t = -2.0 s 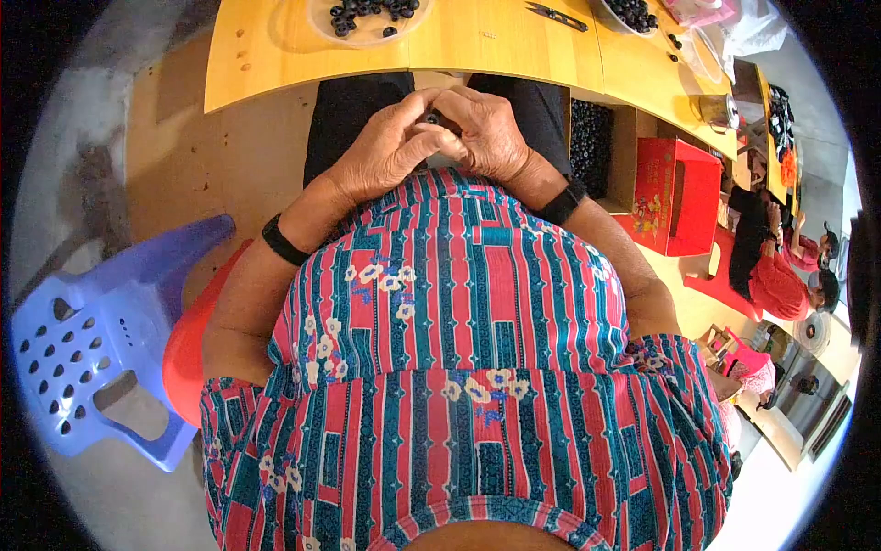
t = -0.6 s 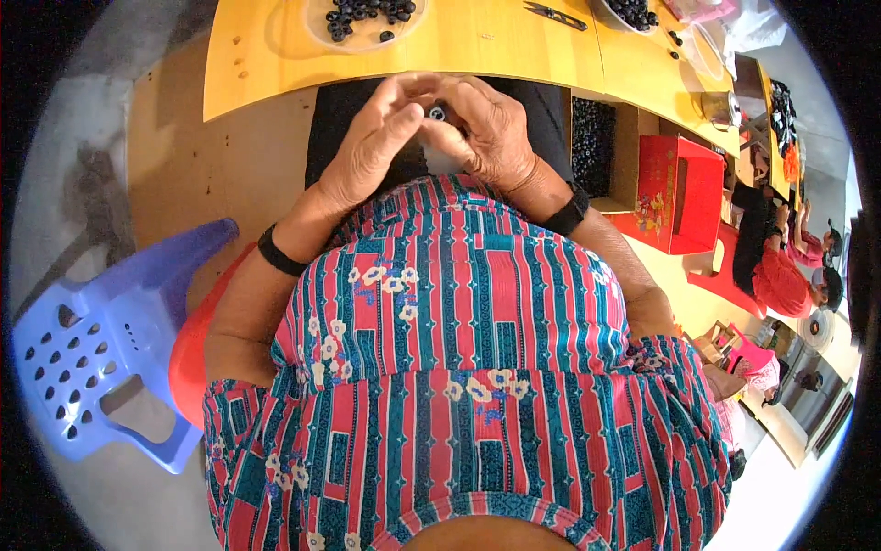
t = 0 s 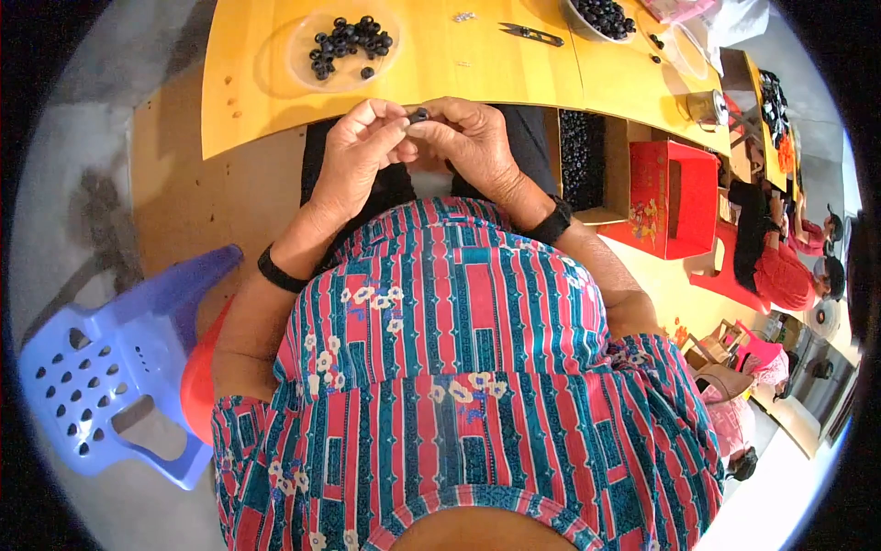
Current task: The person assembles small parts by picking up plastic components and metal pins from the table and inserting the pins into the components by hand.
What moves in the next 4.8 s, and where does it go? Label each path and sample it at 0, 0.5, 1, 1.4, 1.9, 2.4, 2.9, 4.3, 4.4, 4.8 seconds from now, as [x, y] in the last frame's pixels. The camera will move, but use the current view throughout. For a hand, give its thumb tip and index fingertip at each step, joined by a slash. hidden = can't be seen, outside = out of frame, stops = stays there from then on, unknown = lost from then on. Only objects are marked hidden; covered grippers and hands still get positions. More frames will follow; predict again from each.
black plastic cord lock: [418, 116] [584, 26] hidden hidden hidden hidden hidden hidden hidden hidden
round black plastic shell: [368, 73] [368, 73] [368, 73] [368, 73] [368, 73] [370, 69] [373, 66] [386, 143] stops
left hand: [400, 122]/[404, 118] [383, 162]/[382, 158] [373, 163]/[370, 158] [377, 155]/[375, 148] [376, 156]/[374, 146] [388, 153]/[388, 143] [368, 134]/[377, 129] [381, 145]/[389, 139] stops
right hand: [414, 130]/[417, 127] [580, 32]/[587, 35] [612, 14]/[614, 16] [459, 43]/[460, 38] [389, 55]/[382, 55] [388, 65]/[382, 64] [375, 81]/[369, 56] [465, 54]/[470, 52] [478, 57]/[484, 53] [465, 70]/[470, 65]

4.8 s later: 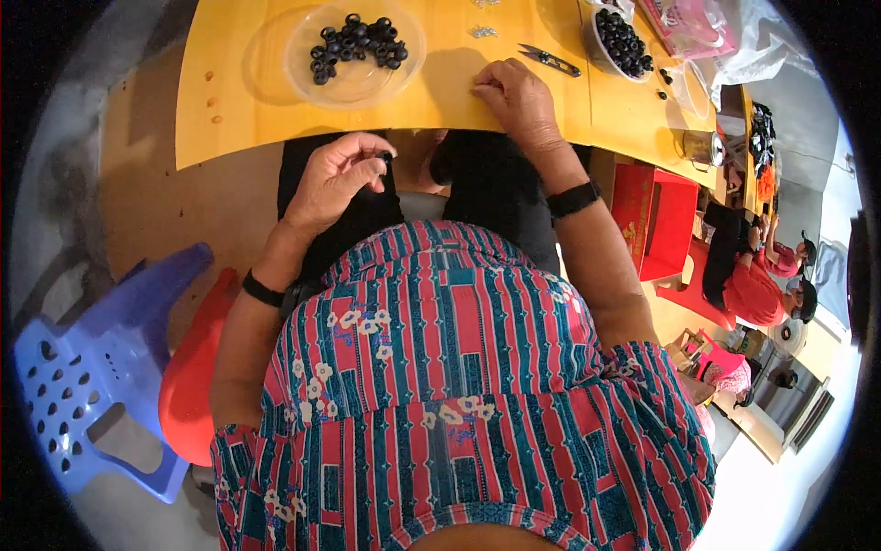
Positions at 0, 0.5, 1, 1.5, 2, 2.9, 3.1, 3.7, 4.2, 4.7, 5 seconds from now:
round black plastic shell: [385, 157] [385, 136] [386, 136] [389, 136] [399, 141] [410, 139] [405, 136] [372, 122] [401, 109] [406, 115] [408, 117]
small metal spring pin: hidden [420, 113] [389, 132] [389, 136] [398, 143] [409, 139] [404, 137] [375, 123] [405, 110] [411, 119] [413, 119]
small black plastic plunger: hidden hidden hidden hidden hidden hidden hidden [428, 79] [434, 100] [429, 112] [427, 114]
left hand: [381, 161]/[389, 154] [377, 141]/[385, 134] [384, 143]/[388, 140] [379, 140]/[392, 133] [392, 147]/[404, 140] [402, 145]/[414, 137] [398, 140]/[409, 136] [367, 128]/[377, 122] [390, 114]/[403, 103] [399, 124]/[411, 107] [401, 128]/[410, 110]
right hand: [478, 88]/[483, 83] [424, 114]/[427, 115] [399, 137]/[398, 135] [426, 100]/[415, 106] [387, 63]/[378, 57] [374, 64]/[371, 52] [380, 52]/[377, 42] [435, 85]/[429, 61] [440, 111]/[443, 93] [438, 121]/[434, 99] [437, 124]/[433, 105]

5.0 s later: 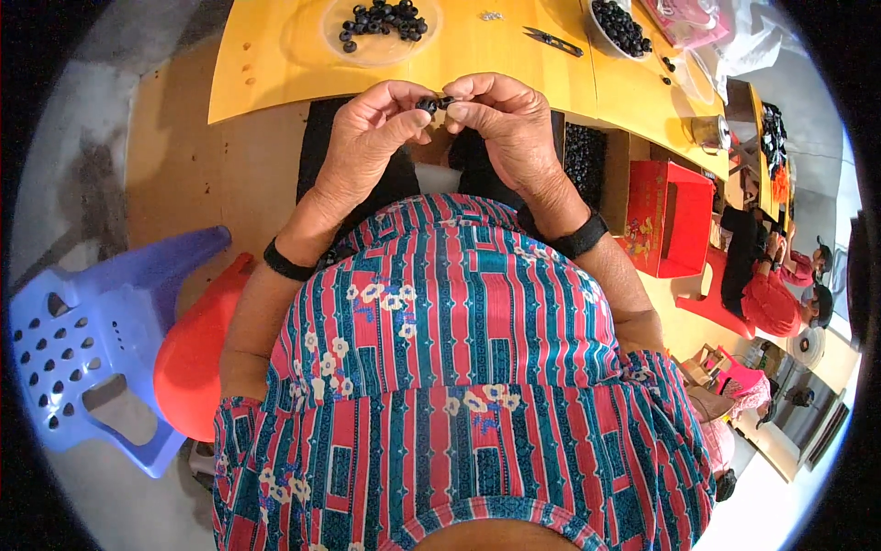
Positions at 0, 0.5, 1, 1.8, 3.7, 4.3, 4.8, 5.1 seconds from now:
round black plastic shell: [427, 106] [424, 104] [423, 104] [425, 103] [429, 117] [433, 120] stops
small black plastic plunger: [445, 102] [442, 101] [440, 102] [438, 104] [438, 120] hidden hidden hidden
left hand: [421, 114]/[429, 100] [419, 113]/[425, 98] [426, 116]/[424, 100] [426, 114]/[422, 100] [428, 128]/[428, 104] stops
right hand: [454, 111]/[450, 93] [450, 110]/[449, 93] [448, 111]/[449, 99] [445, 112]/[445, 101] [451, 117]/[430, 131] [455, 122]/[437, 136] [454, 122]/[431, 134] [451, 124]/[434, 142]

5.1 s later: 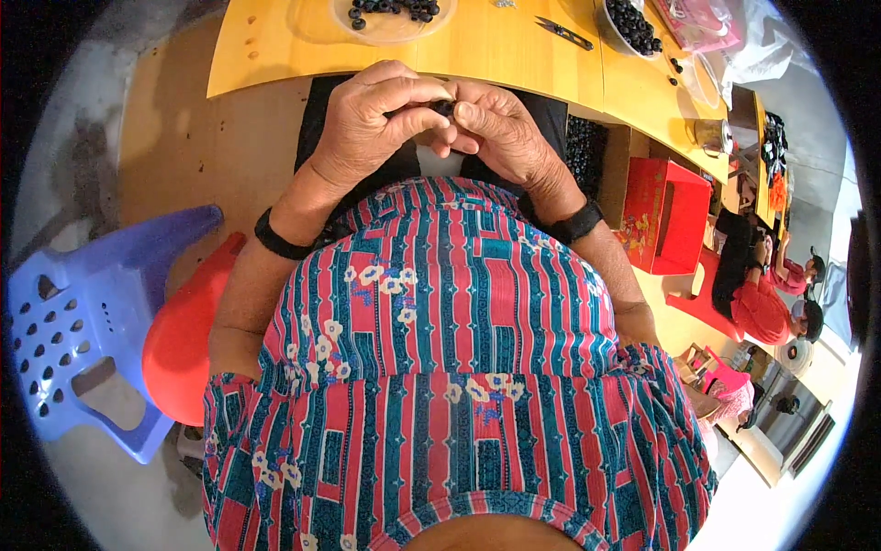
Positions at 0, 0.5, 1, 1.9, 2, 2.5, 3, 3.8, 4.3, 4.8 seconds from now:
round black plastic shell: [442, 107] [444, 102] [435, 103] [651, 40] [646, 38] hidden hidden hidden hidden hidden
left hand: [440, 116]/[442, 93] [460, 125]/[460, 76] [458, 108]/[460, 75] [397, 142]/[411, 124] [394, 141]/[409, 123] [401, 138]/[414, 119] [398, 144]/[414, 124] [395, 142]/[410, 121] [420, 89]/[417, 61] [432, 90]/[431, 69]
right hand: [463, 109]/[443, 126] [455, 105]/[442, 115] [444, 104]/[431, 105] [641, 37]/[643, 35] [637, 37]/[644, 37] [538, 20]/[533, 14] [445, 11]/[440, 9] [418, 32]/[426, 21] [436, 54]/[417, 74] [444, 77]/[439, 88]

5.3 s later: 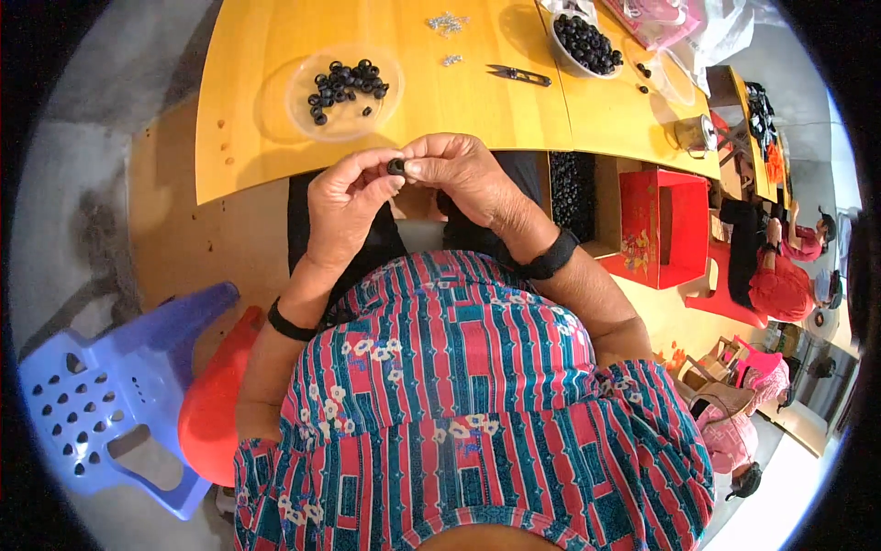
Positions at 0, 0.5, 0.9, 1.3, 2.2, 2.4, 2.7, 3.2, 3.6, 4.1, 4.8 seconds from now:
round black plastic shell: [396, 167] [402, 196] [401, 195] [402, 192] [399, 194] [400, 195] [398, 194] [399, 195] [400, 196] [418, 164] [396, 100]
small metal spring pin: hidden hidden hidden hidden hidden hidden hidden hidden [478, 69] [464, 77] [435, 78]
left hand: [400, 180]/[397, 159] [403, 208]/[403, 189] [403, 208]/[403, 190] [405, 206]/[403, 187] [401, 205]/[401, 190] [402, 206]/[401, 191] [402, 206]/[400, 190] [404, 208]/[401, 190] [403, 207]/[401, 190] [423, 160]/[435, 152] [425, 94]/[421, 83]
right hand: [408, 163]/[403, 167] [472, 79]/[469, 69] [471, 82]/[470, 72] [468, 83]/[472, 75] [479, 76]/[479, 67] [469, 82]/[476, 75] [470, 80]/[477, 75] [480, 67]/[484, 69] [485, 66]/[485, 66] [473, 75]/[469, 87] [443, 78]/[438, 86]

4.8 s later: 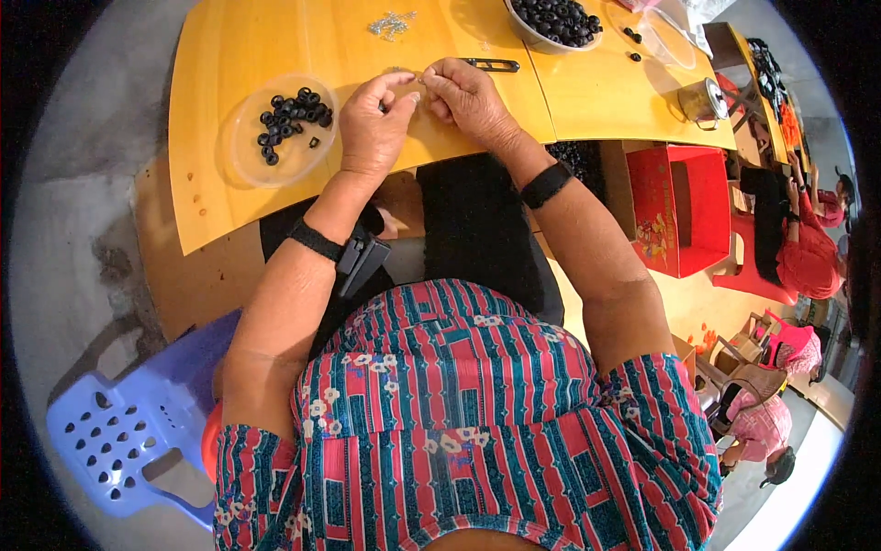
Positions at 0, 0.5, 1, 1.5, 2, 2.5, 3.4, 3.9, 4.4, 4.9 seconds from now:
round black plastic shell: [384, 106] [388, 131] [384, 184] [382, 181] [390, 177] [394, 174] [401, 180] [386, 205] [402, 203] [403, 196]
small metal spring pin: [420, 77] [459, 77] [424, 155] [394, 176] [402, 176] [400, 176] [402, 179] [387, 204] [403, 203] [404, 196]
left hand: [413, 96]/[407, 85] [394, 138]/[402, 117] [388, 191]/[391, 171] [392, 195]/[382, 170] [390, 190]/[388, 165] [394, 190]/[389, 153] [389, 185]/[393, 152] [376, 210]/[390, 194] [401, 212]/[405, 197] [403, 208]/[406, 192]
right hand: [428, 77]/[425, 85] [465, 75]/[461, 85] [438, 150]/[434, 159] [408, 178]/[410, 177] [412, 178]/[416, 175] [409, 176]/[415, 173] [406, 193]/[394, 172] [395, 202]/[372, 188] [394, 118]/[385, 111] [388, 108]/[383, 101]

